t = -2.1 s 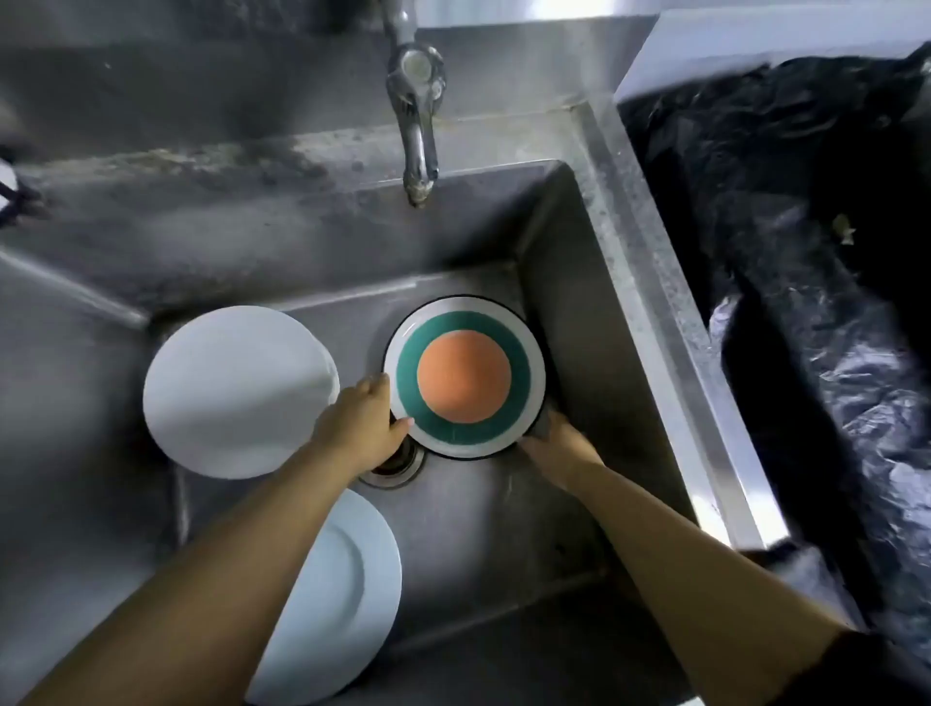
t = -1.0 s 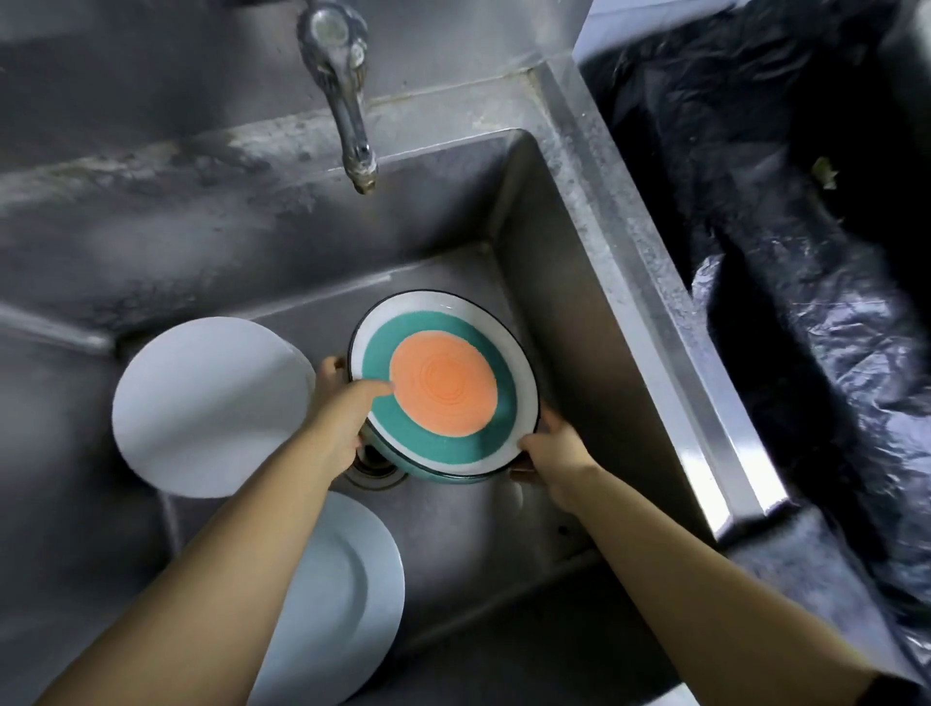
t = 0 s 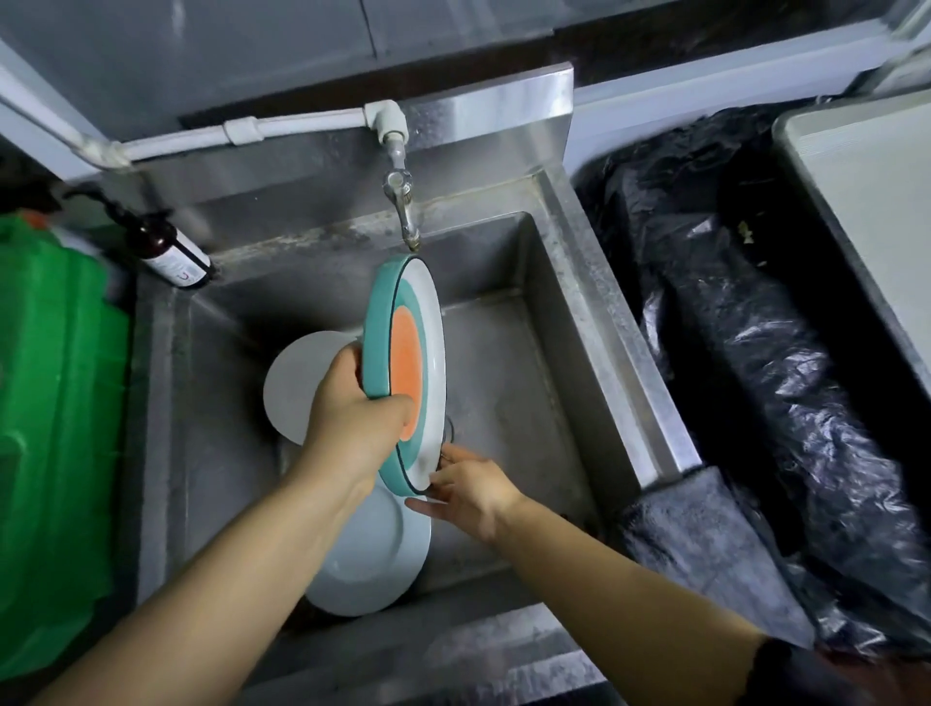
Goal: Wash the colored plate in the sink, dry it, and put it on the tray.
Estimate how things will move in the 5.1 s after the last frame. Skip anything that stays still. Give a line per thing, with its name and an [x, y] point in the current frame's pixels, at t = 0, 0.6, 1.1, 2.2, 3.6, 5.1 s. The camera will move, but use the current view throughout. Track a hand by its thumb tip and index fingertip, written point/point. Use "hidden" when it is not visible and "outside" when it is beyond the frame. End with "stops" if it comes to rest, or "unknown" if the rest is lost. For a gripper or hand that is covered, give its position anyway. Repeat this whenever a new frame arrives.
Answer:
teal and orange plate: [404, 374] [399, 376] [423, 395] [464, 365] [442, 316] [409, 282]
gray and yellow cloth: [713, 550] [713, 550] [713, 550] [690, 501] [587, 301] [506, 386]
left hand: [402, 411]/[395, 355] [404, 432]/[372, 353] [402, 475]/[395, 411] [393, 489]/[417, 421] [378, 486]/[396, 391] [332, 406]/[379, 343]
right hand: [433, 490]/[410, 458] [444, 483]/[428, 450] [528, 455]/[521, 417] [713, 500]/[694, 463] [552, 341]/[546, 276] [456, 455]/[457, 399]

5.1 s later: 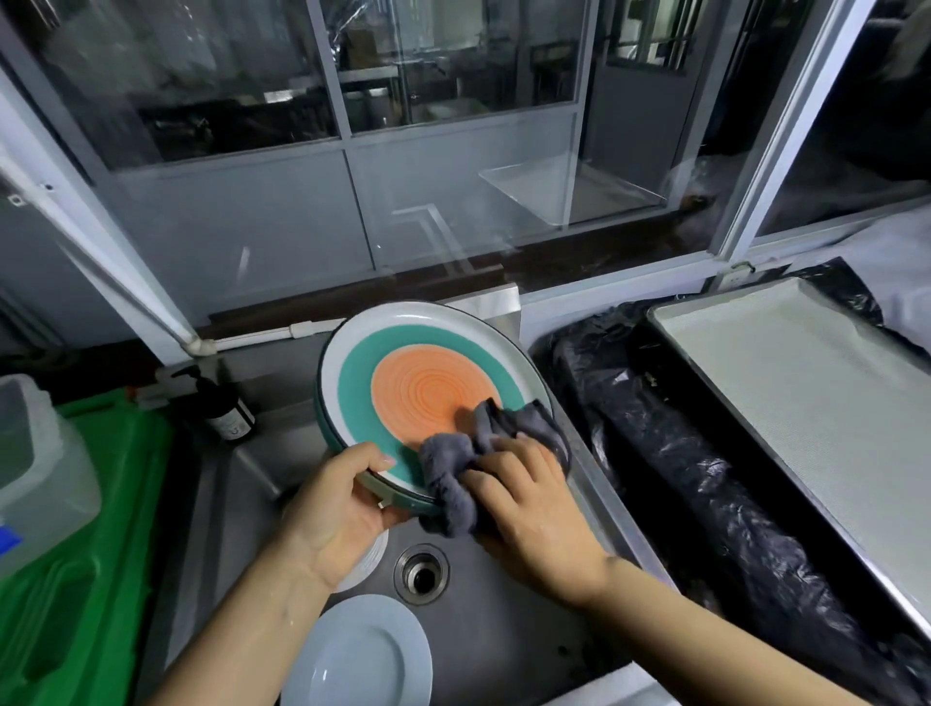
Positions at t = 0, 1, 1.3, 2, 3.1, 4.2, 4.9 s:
teal and orange plate: [433, 403] [451, 432] [440, 437] [438, 440] [447, 437] [416, 356] [427, 403]
gray and yellow cloth: [487, 459] [550, 415] [471, 421] [502, 446] [526, 382] [462, 428] [511, 372]
left hand: [397, 466]/[417, 437] [425, 441]/[360, 423] [447, 433]/[407, 437] [435, 480]/[391, 439] [443, 422]/[409, 402] [315, 299]/[349, 333] [353, 324]/[362, 376]
right hand: [461, 507]/[461, 466] [554, 410]/[559, 328] [468, 405]/[447, 336] [486, 446]/[501, 373] [531, 360]/[562, 285] [429, 459]/[440, 382] [504, 325]/[550, 263]

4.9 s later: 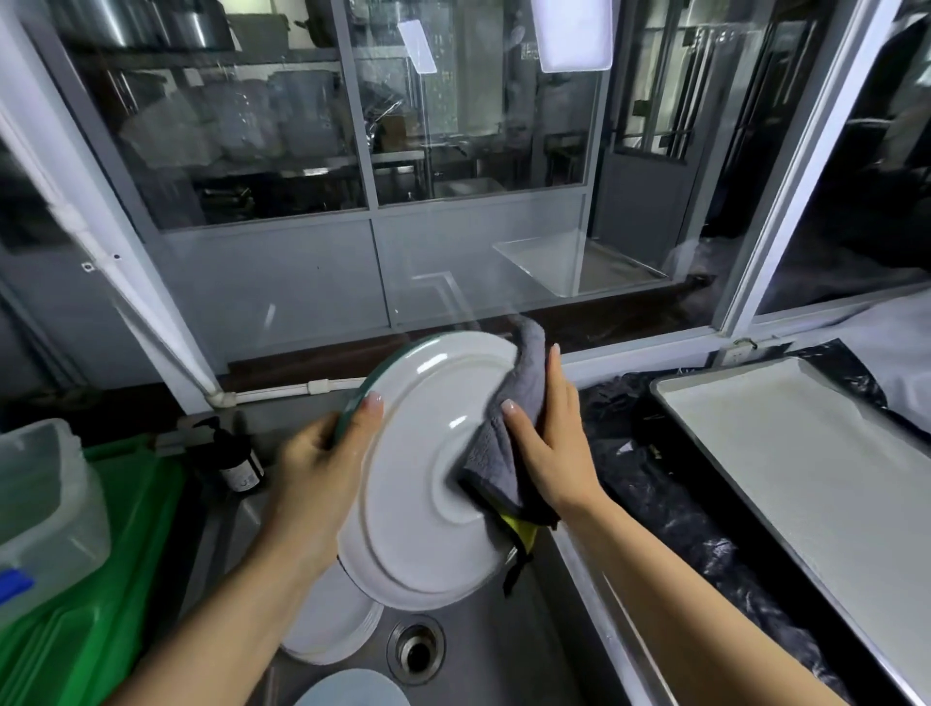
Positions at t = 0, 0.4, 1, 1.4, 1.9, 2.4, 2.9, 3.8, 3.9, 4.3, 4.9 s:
teal and orange plate: [433, 470] [426, 487] [451, 499] [423, 496] [436, 523] [414, 506] [410, 484] [426, 487] [429, 490] [434, 487] [437, 502]
gray and yellow cloth: [512, 444] [507, 497] [465, 573] [461, 581] [415, 548] [467, 521] [430, 569] [498, 511] [511, 500] [516, 460] [492, 446]
left hand: [373, 397]/[376, 442] [345, 409]/[364, 429] [390, 492]/[433, 489] [381, 555]/[416, 518] [390, 600]/[435, 554] [386, 587]/[419, 534] [387, 542]/[418, 513] [371, 466]/[372, 439] [366, 448]/[372, 433] [421, 463]/[406, 446] [393, 400]/[404, 427]
right hand: [507, 399]/[551, 344] [484, 455]/[516, 407] [461, 589]/[464, 521] [473, 579]/[465, 534] [402, 506]/[365, 456] [473, 497]/[468, 447] [421, 611]/[429, 537] [526, 471]/[518, 432] [543, 452]/[527, 420] [560, 393]/[543, 363] [477, 421]/[507, 354]

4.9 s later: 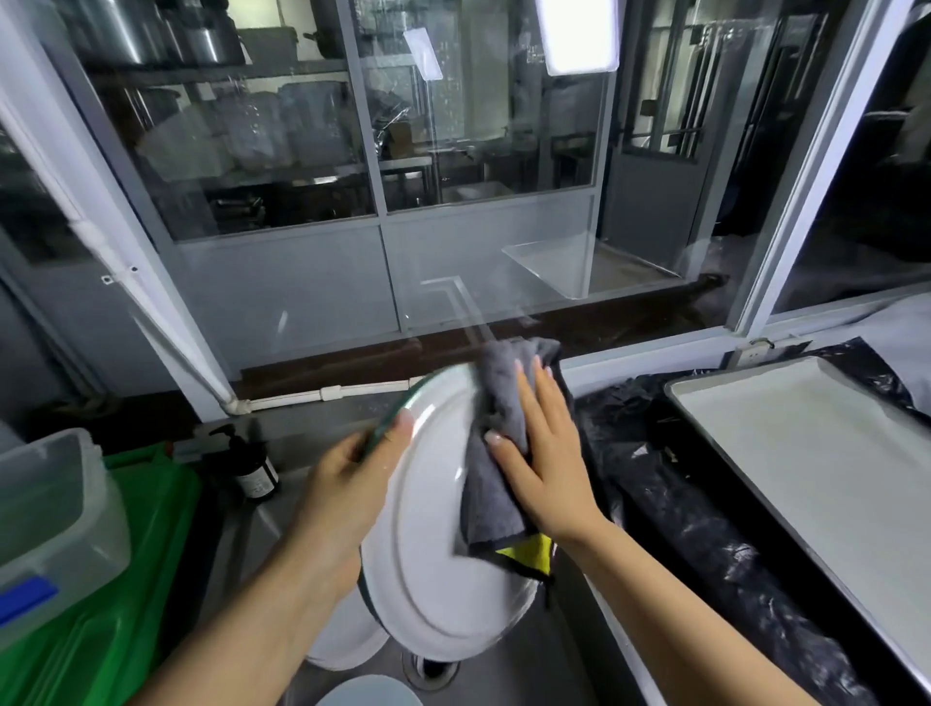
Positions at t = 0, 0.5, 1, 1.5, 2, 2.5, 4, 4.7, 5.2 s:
teal and orange plate: [451, 509] [445, 465] [491, 490] [528, 574] [549, 615] [605, 572] [894, 551] [930, 590] [926, 596]
gray and yellow cloth: [506, 454] [462, 549] [529, 591] outside outside outside stops
left hand: [405, 407]/[417, 434] [376, 398]/[394, 417] [424, 427]/[433, 444] [481, 487]/[470, 502] [497, 533]/[504, 563] [564, 496]/[580, 530] [811, 536]/[833, 509] [866, 582]/[861, 558] [856, 579]/[856, 559]
right hand: [490, 428]/[519, 360] [443, 572]/[465, 487] [564, 632]/[525, 595] outside outside/[655, 674] [701, 591]/[715, 499] outside outside outside

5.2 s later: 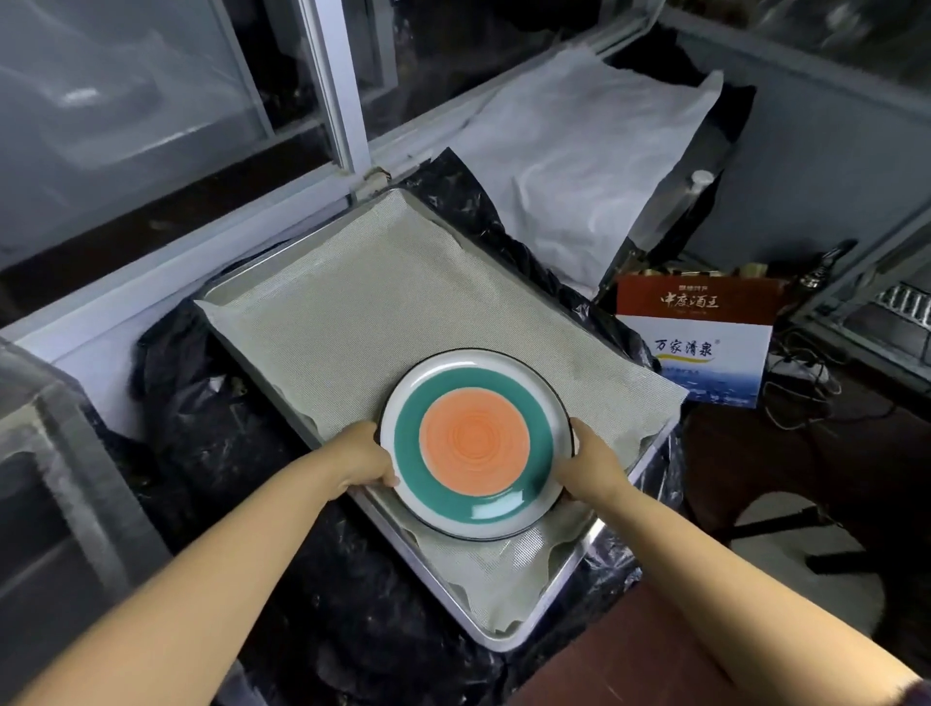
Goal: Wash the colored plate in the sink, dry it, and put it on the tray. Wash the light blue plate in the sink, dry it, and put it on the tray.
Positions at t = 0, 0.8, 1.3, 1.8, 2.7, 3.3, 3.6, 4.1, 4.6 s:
teal and orange plate: [474, 444] [353, 319] stops
left hand: [391, 482]/[398, 453] [283, 333]/[284, 328] [280, 333]/[255, 318] [254, 378]/[227, 312] outside outside outside outside outside
right hand: [555, 451]/[559, 430] [420, 316]/[423, 299] [414, 312]/[421, 314] [362, 371]/[376, 312] outside outside outside outside outside

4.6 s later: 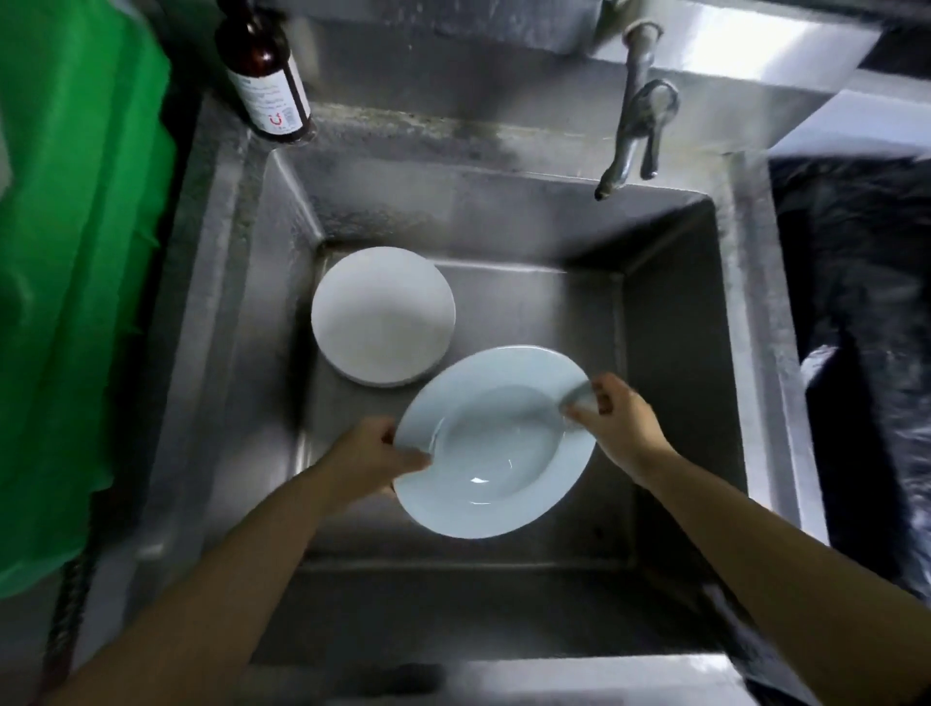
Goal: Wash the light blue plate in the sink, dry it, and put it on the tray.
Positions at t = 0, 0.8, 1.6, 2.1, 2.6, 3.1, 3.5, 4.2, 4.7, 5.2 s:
light blue plate: [495, 441] [632, 423] [620, 496] [715, 545] outside hidden hidden hidden hidden hidden
gray and yellow cloth: [756, 655] [756, 655] [762, 631] [774, 608] [875, 469] outside outside hidden outside outside
left hand: [434, 459]/[428, 434] [557, 499]/[672, 415] [612, 562]/[617, 473] [694, 619]/[708, 521] outside/[850, 575] unknown
right hand: [557, 406]/[575, 397] [700, 345]/[720, 315] [750, 674]/[741, 588] [853, 645]/[793, 565] outside unknown

